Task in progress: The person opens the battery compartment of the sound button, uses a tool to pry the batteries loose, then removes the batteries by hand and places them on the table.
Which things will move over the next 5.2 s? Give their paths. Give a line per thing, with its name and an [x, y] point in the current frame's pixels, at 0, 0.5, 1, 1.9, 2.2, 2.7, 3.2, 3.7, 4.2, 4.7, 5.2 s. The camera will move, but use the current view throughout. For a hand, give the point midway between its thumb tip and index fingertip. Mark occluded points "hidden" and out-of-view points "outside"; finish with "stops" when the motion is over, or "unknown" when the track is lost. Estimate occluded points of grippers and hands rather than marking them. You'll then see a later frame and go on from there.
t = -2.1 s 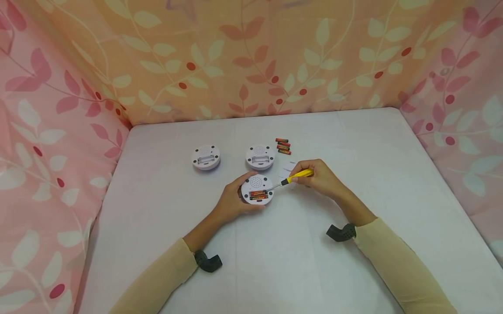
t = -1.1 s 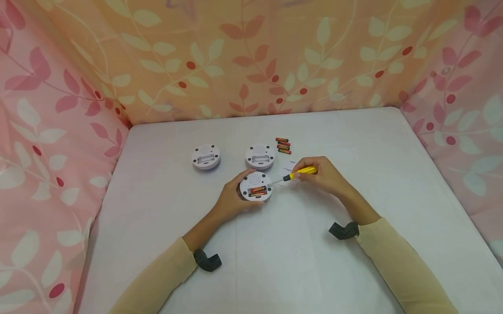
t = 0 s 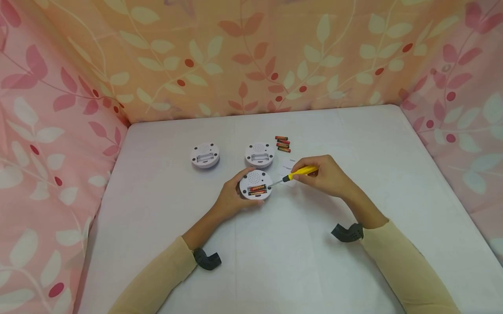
yellow-handled screwdriver: [291, 175] [287, 180] [287, 180] [285, 181] [285, 181] [285, 181] [286, 183] [285, 183] [285, 184] [283, 187] [284, 183]
right hand: [292, 176] [288, 182] [287, 184] [285, 184] [285, 183] [285, 184] [286, 185] [285, 187] [284, 187] [280, 190] [283, 185]

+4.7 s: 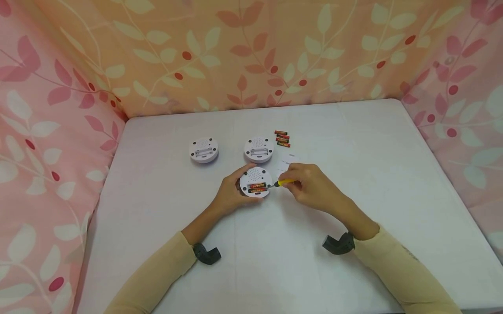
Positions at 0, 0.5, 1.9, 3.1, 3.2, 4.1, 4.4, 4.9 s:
right hand: [280, 186] [282, 181] [287, 173] [285, 181] [286, 180] [281, 186] stops

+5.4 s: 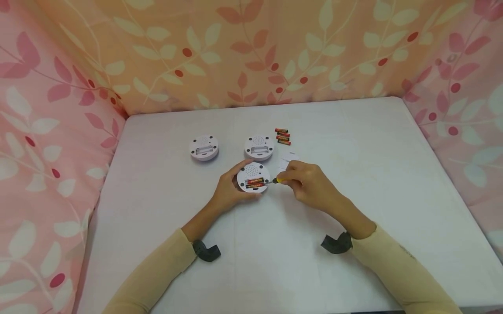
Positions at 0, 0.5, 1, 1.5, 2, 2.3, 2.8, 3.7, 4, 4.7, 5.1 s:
yellow-handled screwdriver: [279, 180] [284, 174] [285, 172] [286, 172] [285, 170] [286, 171] [287, 169] [283, 174] [282, 173] [284, 171] [291, 167]
right hand: [280, 182] [284, 175] [286, 171] [287, 170] [288, 169] [287, 169] [289, 166] [284, 173] [282, 174] [285, 172] [292, 167]

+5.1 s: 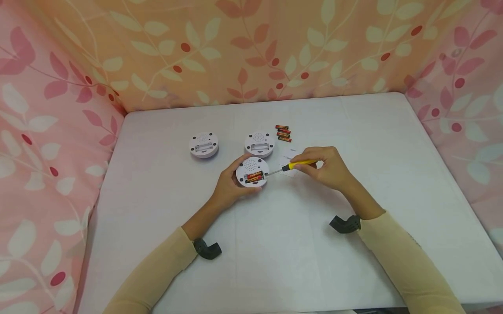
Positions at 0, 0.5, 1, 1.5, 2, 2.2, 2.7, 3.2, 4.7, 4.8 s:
yellow-handled screwdriver: [292, 166] [308, 152] [319, 146] [329, 153] [329, 158] [329, 159] [337, 163] stops
right hand: [293, 165] [310, 150] [322, 145] [330, 151] [329, 157] [328, 155] [311, 152] [281, 172] [263, 183] [263, 183]

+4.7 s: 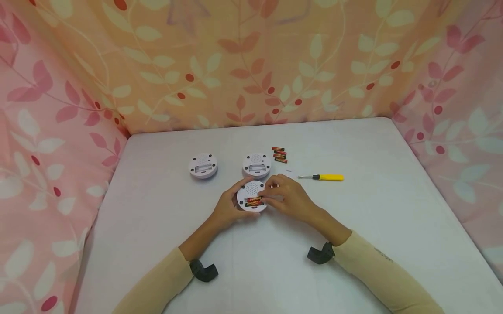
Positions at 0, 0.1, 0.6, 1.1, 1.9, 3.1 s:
orange and black battery: [254, 200] [254, 199] [255, 200] [257, 196] [276, 170] [282, 142]
right hand: [260, 199] [260, 200] [260, 201] [263, 196] [282, 171] [286, 140]

